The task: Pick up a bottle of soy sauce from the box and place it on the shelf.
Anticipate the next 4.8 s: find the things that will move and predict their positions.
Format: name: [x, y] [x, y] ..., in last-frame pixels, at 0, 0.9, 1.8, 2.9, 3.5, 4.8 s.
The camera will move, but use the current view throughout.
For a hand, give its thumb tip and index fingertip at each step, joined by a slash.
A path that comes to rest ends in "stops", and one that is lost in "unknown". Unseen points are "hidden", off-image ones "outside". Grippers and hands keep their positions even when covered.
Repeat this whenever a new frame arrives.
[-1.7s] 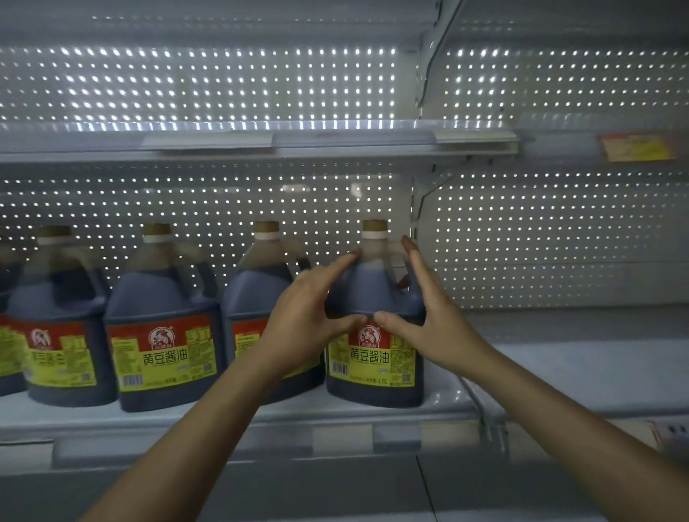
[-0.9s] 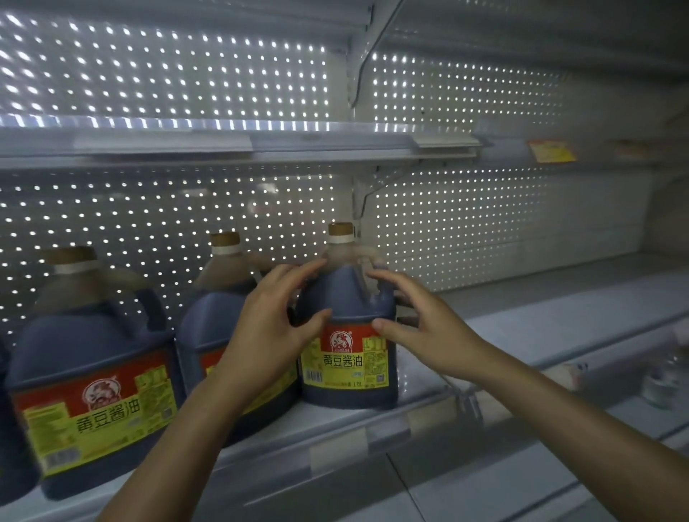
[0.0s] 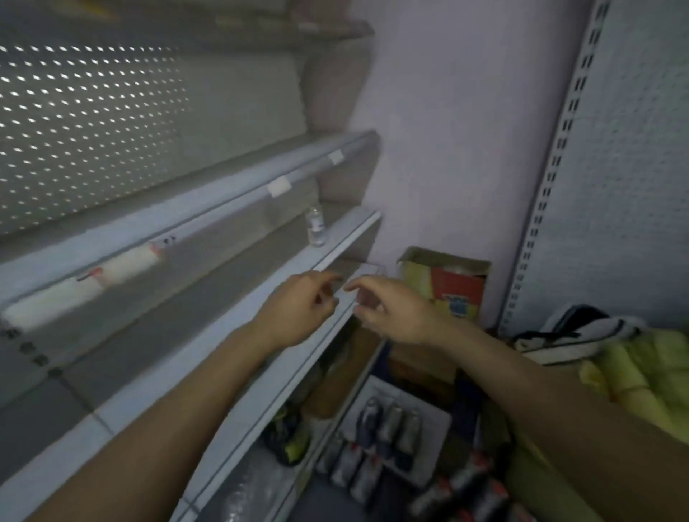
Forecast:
large soy sauce jug with side handle: [369, 422] [369, 422] [363, 417] [363, 300] [187, 167] outside
left hand: [338, 298]/[344, 274] [366, 396]/[376, 387] [357, 416]/[370, 402] [365, 293]/[356, 264] [144, 120]/[53, 2] outside
right hand: [352, 308]/[346, 291] [391, 411]/[392, 407] [359, 422]/[368, 417] [366, 300]/[383, 262] [179, 124]/outside outside

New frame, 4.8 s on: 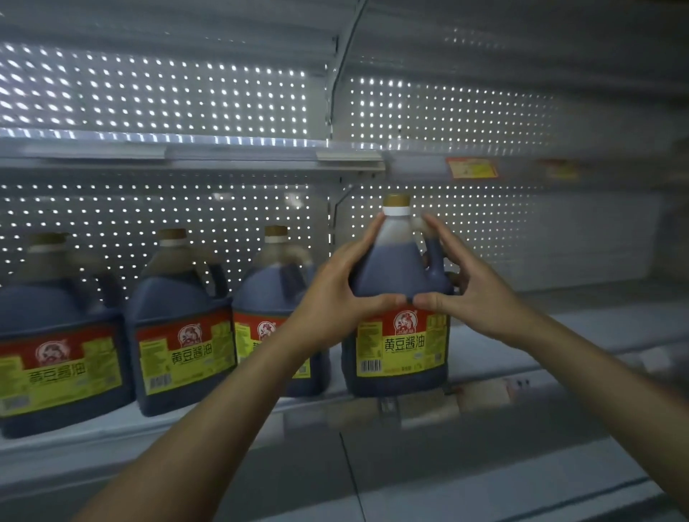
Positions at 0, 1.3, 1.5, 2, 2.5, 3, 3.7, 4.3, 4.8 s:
large soy sauce jug with side handle: [396, 305] [379, 311] [378, 311] [374, 305] stops
left hand: [404, 296]/[379, 210] [376, 289]/[365, 245] [368, 289]/[363, 248] [405, 322]/[418, 294] outside outside outside outside outside
right hand: [416, 300]/[425, 215] [390, 295]/[391, 242] [390, 296]/[391, 247] [437, 333]/[434, 301] outside outside outside outside outside

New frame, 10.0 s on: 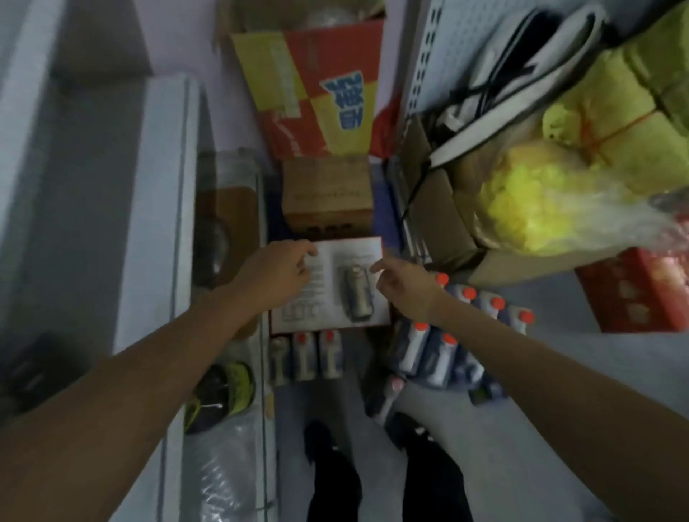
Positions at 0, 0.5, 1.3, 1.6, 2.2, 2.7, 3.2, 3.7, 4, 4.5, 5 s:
left hand: [310, 267]/[317, 249] [339, 280]/[347, 255] [354, 307]/[349, 282] [344, 303]/[338, 273] unknown
right hand: [382, 280]/[373, 273] [348, 307]/[372, 285] [365, 316]/[378, 290] [373, 303]/[373, 269] unknown

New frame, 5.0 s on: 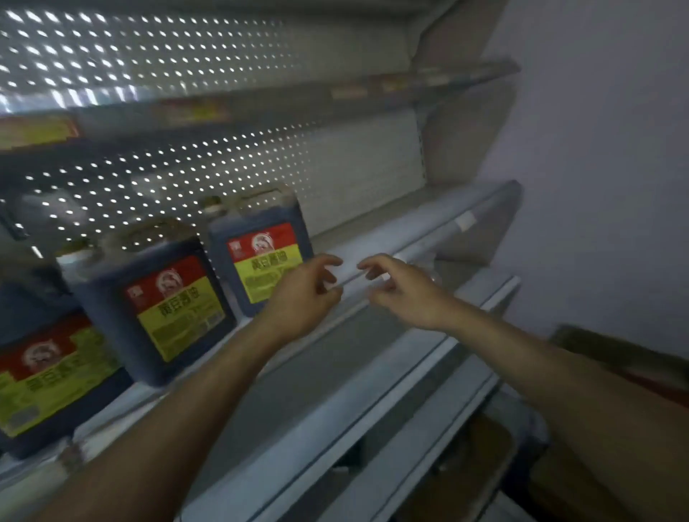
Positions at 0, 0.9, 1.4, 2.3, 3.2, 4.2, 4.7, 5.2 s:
square soy sauce jug with top handle: outside outside outside outside [510, 275] [350, 167] [354, 199] [328, 210]
left hand: [339, 288]/[341, 261] outside outside outside [508, 277]/[481, 235] [321, 132]/[292, 45] [336, 189]/[336, 133] [301, 191]/[309, 158]
right hand: [367, 290]/[360, 267] outside outside outside [538, 256]/[552, 215] [365, 123]/[349, 17] [361, 185]/[362, 130] [329, 195]/[329, 150]

